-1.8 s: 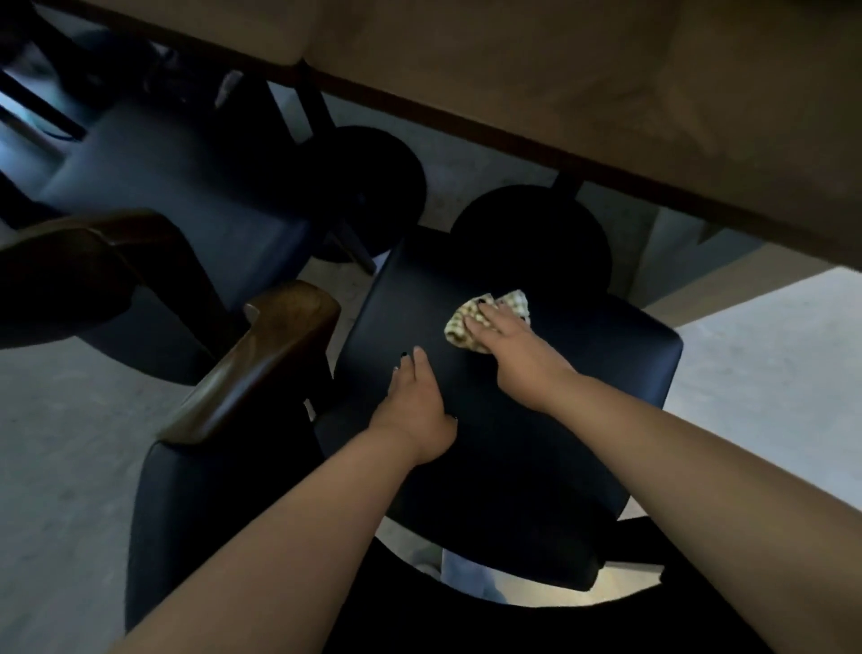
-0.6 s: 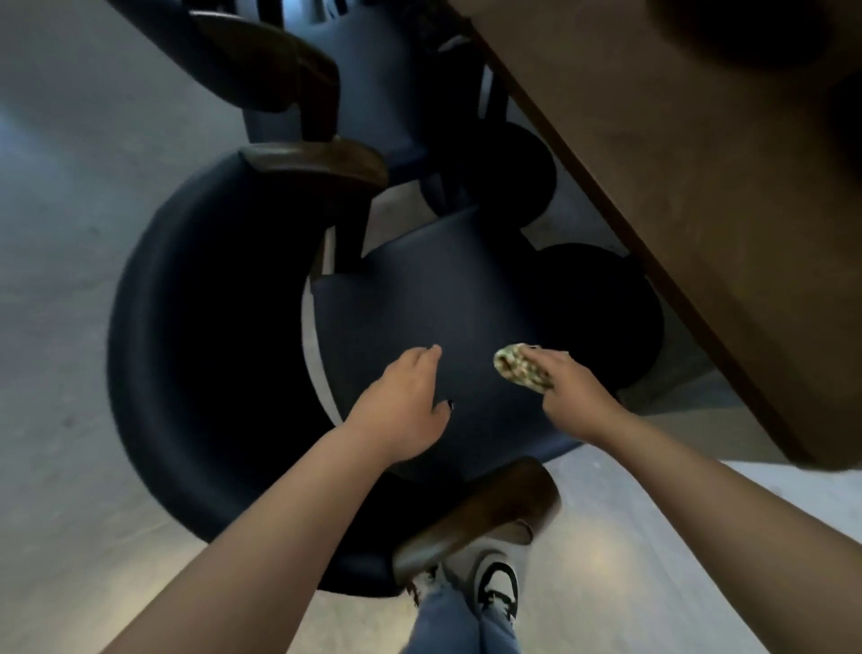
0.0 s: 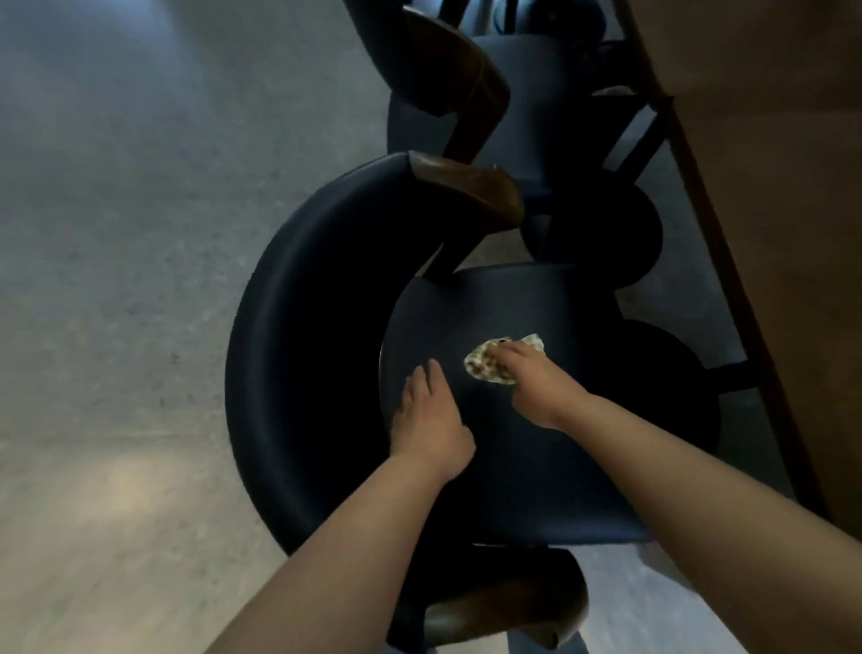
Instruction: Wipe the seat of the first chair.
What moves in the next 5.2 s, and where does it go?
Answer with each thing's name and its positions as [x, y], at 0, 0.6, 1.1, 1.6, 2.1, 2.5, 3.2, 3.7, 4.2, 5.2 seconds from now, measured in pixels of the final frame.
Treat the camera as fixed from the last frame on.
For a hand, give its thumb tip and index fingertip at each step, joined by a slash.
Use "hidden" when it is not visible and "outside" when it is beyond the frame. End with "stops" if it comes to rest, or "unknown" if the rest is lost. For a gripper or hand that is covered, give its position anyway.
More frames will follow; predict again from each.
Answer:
green and cream checkered cloth: [498, 360] [454, 315] [424, 349] [464, 333] [574, 328] [471, 384] [549, 423] [631, 459] [583, 493] [506, 355]
left hand: [460, 425]/[422, 357] [524, 433]/[454, 409] [477, 494]/[410, 433] [470, 472]/[430, 396] [465, 471]/[429, 396] [459, 468]/[428, 395] [531, 436]/[495, 372] [630, 518]/[659, 475] outside [443, 428]/[417, 398]
right hand: [525, 387]/[491, 340] [482, 331]/[445, 304] [425, 369]/[397, 362] [469, 353]/[450, 334] [563, 359]/[571, 319] [474, 413]/[458, 381] [554, 461]/[528, 420] [596, 478]/[583, 443] [598, 529]/[573, 483] [490, 378]/[488, 353]

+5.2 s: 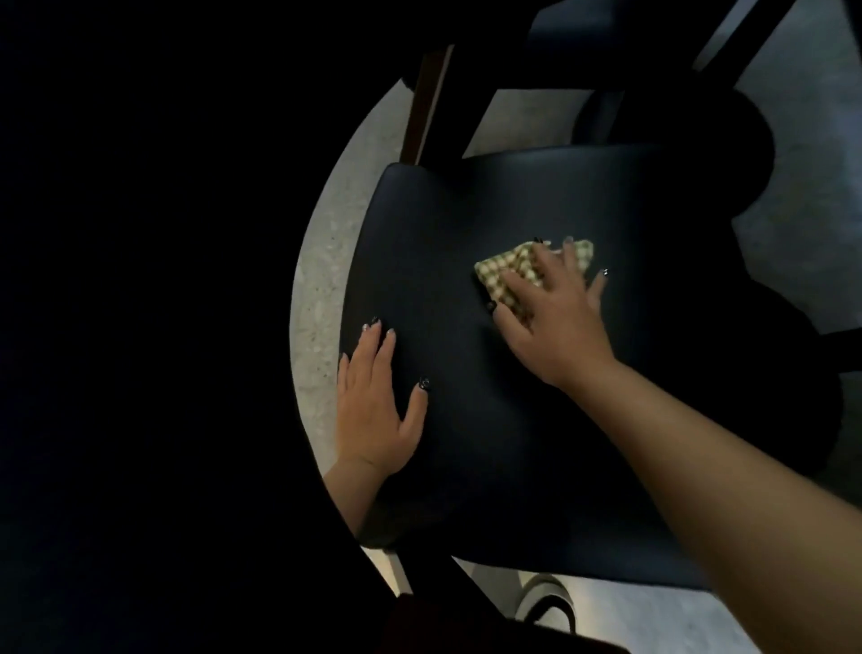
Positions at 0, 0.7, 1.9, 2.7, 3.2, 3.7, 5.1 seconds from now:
green and cream checkered cloth: [531, 272] [434, 244] [391, 408] [392, 483] [521, 345] [578, 451] [495, 240]
left hand: [420, 380]/[388, 333] [367, 372]/[339, 339] [370, 448]/[366, 329] [417, 334]/[430, 295] [425, 338]/[435, 296] [441, 352]/[441, 304] [372, 330]/[349, 300]
right hand: [500, 307]/[503, 270] [440, 263]/[417, 248] [396, 447]/[365, 426] [408, 521]/[374, 505] [523, 385]/[498, 356] [547, 503]/[553, 451] [499, 259]/[482, 257]

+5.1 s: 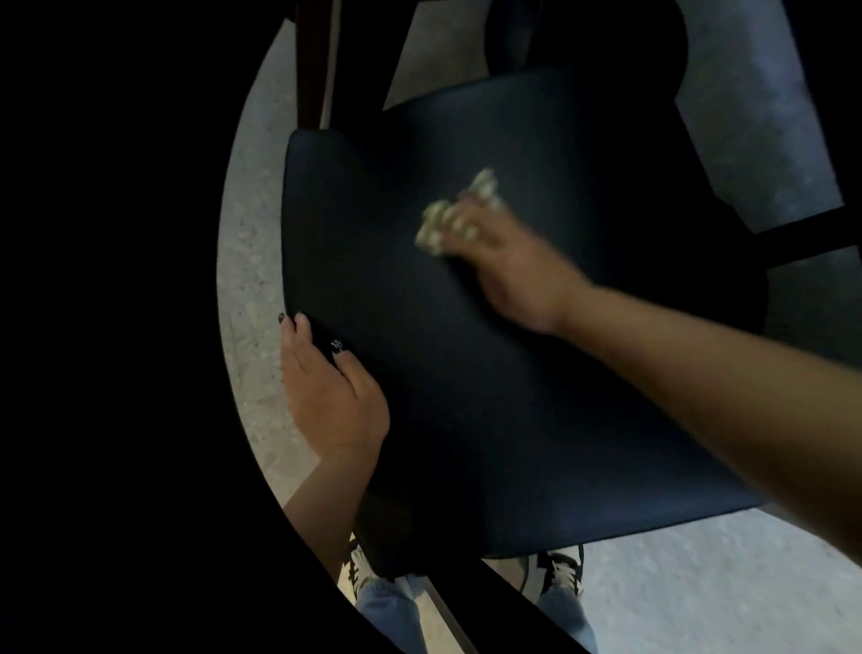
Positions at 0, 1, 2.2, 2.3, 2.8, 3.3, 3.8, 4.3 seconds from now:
green and cream checkered cloth: [454, 216] [398, 197] [528, 202] [587, 163] [502, 388] [518, 405] [500, 407] [647, 282]
left hand: [333, 350]/[294, 318] [325, 353]/[287, 320] [374, 349]/[350, 299] [372, 351]/[348, 301] [456, 384]/[446, 306] [475, 392]/[481, 387] [482, 409]/[465, 363] [432, 354]/[419, 323]
right hand: [466, 240]/[441, 237] [412, 233]/[380, 213] [540, 253]/[503, 222] [587, 213]/[567, 161] [514, 399]/[499, 323] [533, 380]/[540, 399] [551, 362]/[540, 339] [652, 302]/[678, 295]

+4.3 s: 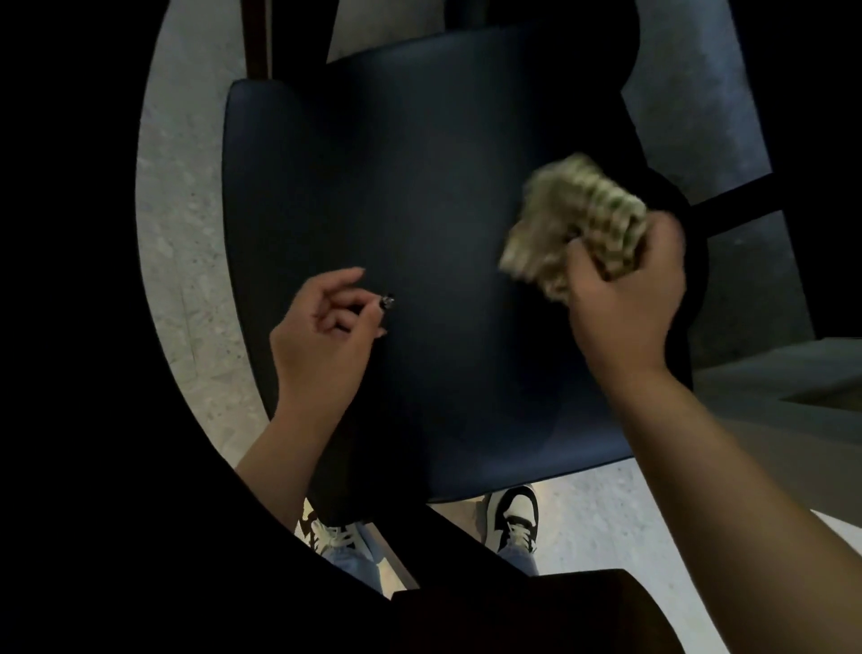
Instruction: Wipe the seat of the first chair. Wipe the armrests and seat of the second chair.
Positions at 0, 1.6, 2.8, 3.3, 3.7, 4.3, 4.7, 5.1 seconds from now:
green and cream checkered cloth: [572, 227] outside hidden hidden hidden hidden hidden hidden

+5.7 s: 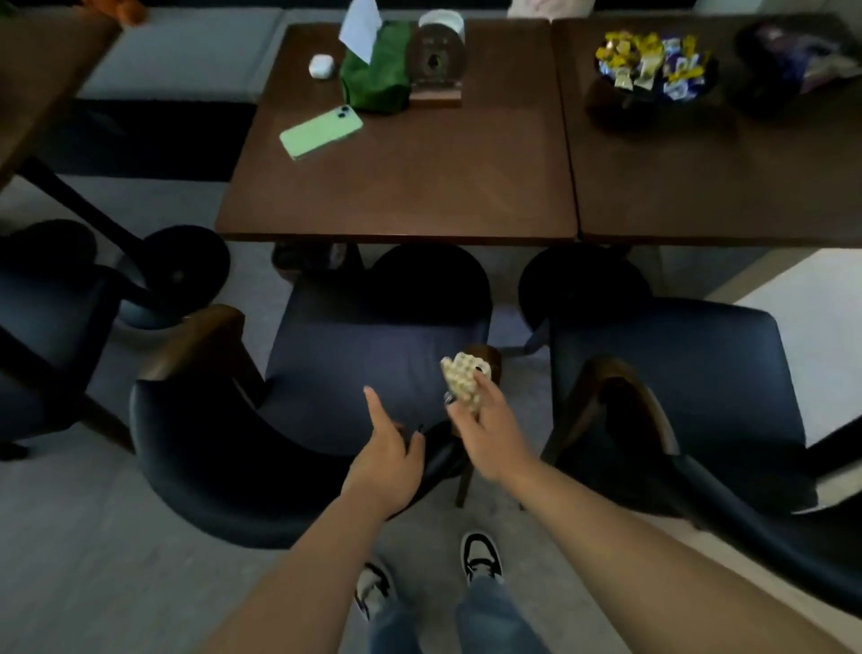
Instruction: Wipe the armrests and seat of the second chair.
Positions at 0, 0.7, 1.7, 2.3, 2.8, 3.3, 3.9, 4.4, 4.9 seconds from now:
green and cream checkered cloth: [465, 379] [480, 361] [453, 370] [498, 349] [487, 380] [490, 393] [471, 407] [460, 392] [415, 462]
left hand: [419, 427]/[361, 382] [436, 422]/[449, 434] [426, 433]/[439, 444] [457, 379]/[462, 358] [466, 378]/[467, 365] [470, 379]/[485, 370] [462, 382]/[480, 403] [411, 411]/[422, 410] [283, 498]/[300, 480]
right hand: [451, 398]/[450, 376] [456, 375]/[478, 348] [430, 407]/[454, 420] [505, 353]/[483, 358] [486, 380]/[464, 382] [483, 386]/[458, 390] [463, 415]/[475, 391] [451, 405]/[446, 405] [388, 485]/[400, 430]

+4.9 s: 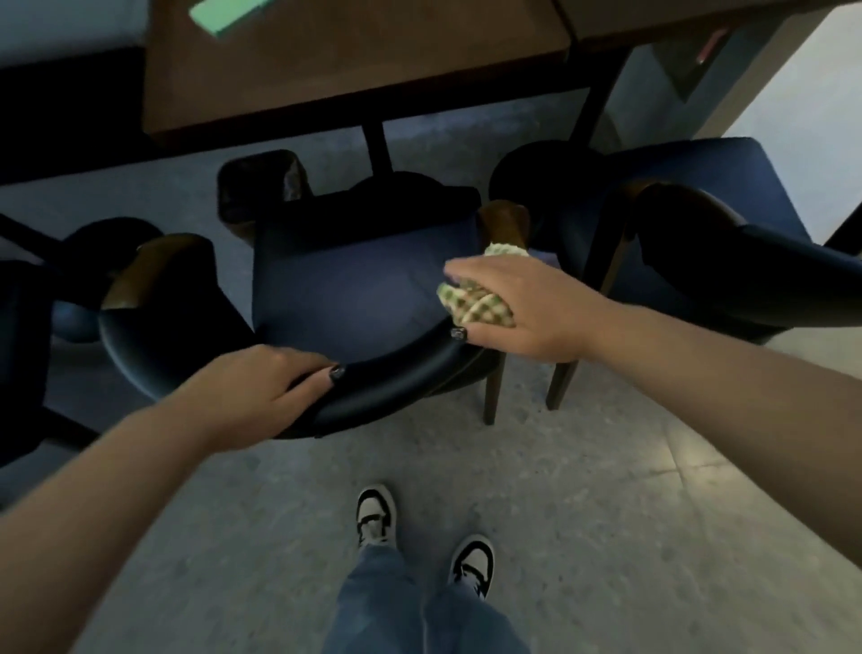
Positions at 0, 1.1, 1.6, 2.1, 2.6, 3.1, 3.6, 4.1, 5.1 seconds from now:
green and cream checkered cloth: [480, 294] [415, 334] [238, 390] [135, 342] [175, 354] [214, 338] [232, 325] [164, 321] [170, 335]
left hand: [338, 368]/[344, 367] [182, 324]/[209, 333] [159, 285]/[191, 302] [148, 232]/[172, 230] [169, 268]/[185, 284] [160, 259]/[164, 289] [160, 259]/[174, 290] [158, 260]/[163, 290] [151, 257]/[162, 277]
right hand: [458, 321]/[448, 272] [386, 338]/[413, 345] [187, 379]/[223, 376] [83, 355]/[113, 304] [139, 358]/[150, 312] [200, 308]/[218, 314] [212, 311]/[206, 318] [172, 320]/[141, 331] [177, 322]/[178, 337]

